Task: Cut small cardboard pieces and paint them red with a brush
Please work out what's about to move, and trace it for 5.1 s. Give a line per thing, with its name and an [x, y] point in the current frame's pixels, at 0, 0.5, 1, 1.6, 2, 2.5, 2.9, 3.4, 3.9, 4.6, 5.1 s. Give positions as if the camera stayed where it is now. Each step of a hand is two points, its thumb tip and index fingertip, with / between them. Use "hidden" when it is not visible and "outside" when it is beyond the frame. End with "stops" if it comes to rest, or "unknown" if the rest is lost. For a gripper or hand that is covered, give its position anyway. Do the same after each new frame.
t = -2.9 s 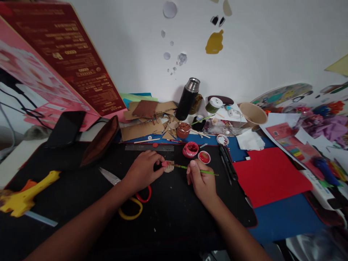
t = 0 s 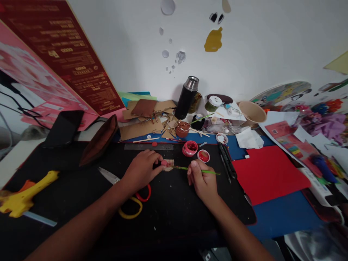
green-handled paintbrush: [196, 170] [195, 168] [195, 167] [195, 168] [193, 168] [195, 167] [195, 169] [195, 166] [194, 166] [195, 165] [221, 150]
right hand: [193, 162]/[188, 175] [192, 159]/[188, 173] [193, 158]/[188, 171] [194, 159]/[189, 171] [191, 159]/[187, 172] [193, 158]/[189, 172] [193, 159]/[189, 173] [194, 157]/[189, 170] [193, 157]/[189, 170] [193, 157]/[188, 169] [226, 139]/[217, 152]

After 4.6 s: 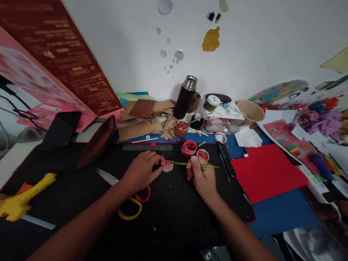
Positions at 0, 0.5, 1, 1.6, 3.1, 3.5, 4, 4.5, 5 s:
green-handled paintbrush: [194, 165] [220, 149] [214, 145] [212, 152] [262, 123] [254, 107] [248, 107] stops
red paint jar: [189, 149] [189, 149] [189, 149] [189, 148] [232, 119] [229, 107] [224, 108] stops
left hand: [161, 165]/[162, 164] [161, 164]/[163, 162] [161, 164]/[164, 158] [162, 164]/[164, 159] [161, 163]/[163, 157] [161, 163]/[163, 157] [162, 163]/[163, 156] [162, 159]/[161, 157] [162, 160]/[161, 153]
right hand: [192, 156]/[188, 169] [224, 138]/[216, 152] [206, 137]/[201, 145] [190, 156]/[197, 160] [226, 121]/[232, 133] [225, 108]/[228, 112] [220, 110]/[225, 112] [228, 116]/[229, 117] [191, 151]/[192, 159]

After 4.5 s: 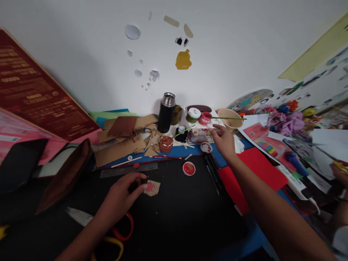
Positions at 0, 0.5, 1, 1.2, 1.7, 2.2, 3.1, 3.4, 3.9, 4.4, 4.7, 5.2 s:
small red-painted cardboard disc: [149, 186] [150, 187] [149, 187] [149, 186] [147, 183] [149, 185] [150, 186] [148, 183] [116, 152] hidden hidden hidden
left hand: [146, 183]/[145, 179] [146, 184]/[146, 175] [148, 189]/[146, 186] [147, 189]/[148, 184] [145, 186]/[149, 180] [147, 188]/[151, 182] [149, 189]/[152, 183] [147, 186]/[149, 181] [119, 151]/[116, 150] [123, 149]/[120, 146] [122, 148]/[120, 146] [121, 147]/[117, 147]
right hand: [209, 128]/[211, 127] [175, 170]/[178, 178] [157, 171]/[159, 178] [158, 172]/[160, 178] [156, 175]/[156, 179] [158, 174]/[157, 177] [158, 174]/[157, 178] [159, 173]/[158, 176] [158, 175]/[157, 178] [156, 178]/[154, 182] stops

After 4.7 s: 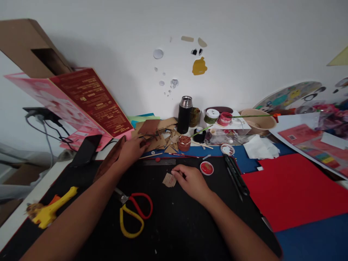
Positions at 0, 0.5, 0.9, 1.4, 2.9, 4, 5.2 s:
left hand: [148, 144]/[146, 143] [147, 143]/[144, 143] [146, 145]/[142, 144] [147, 142]/[143, 146] [149, 142]/[148, 142] [149, 156]/[153, 149] [144, 158]/[137, 174]

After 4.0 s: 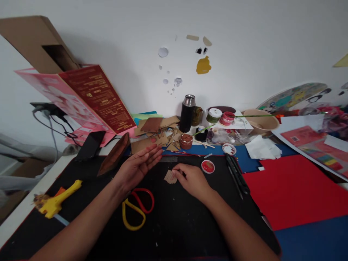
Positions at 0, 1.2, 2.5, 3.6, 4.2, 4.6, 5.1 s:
left hand: [151, 153]/[155, 146] [146, 154]/[140, 169] [156, 165]/[148, 180] [155, 166]/[154, 172] [159, 168]/[158, 170] [156, 162]/[158, 171] [158, 164]/[158, 172]
right hand: [174, 171]/[171, 173] [174, 171]/[172, 173] [173, 172]/[172, 174] [173, 172]/[171, 173] [172, 172]/[171, 173] [174, 166]/[173, 168] [246, 176]/[242, 180]

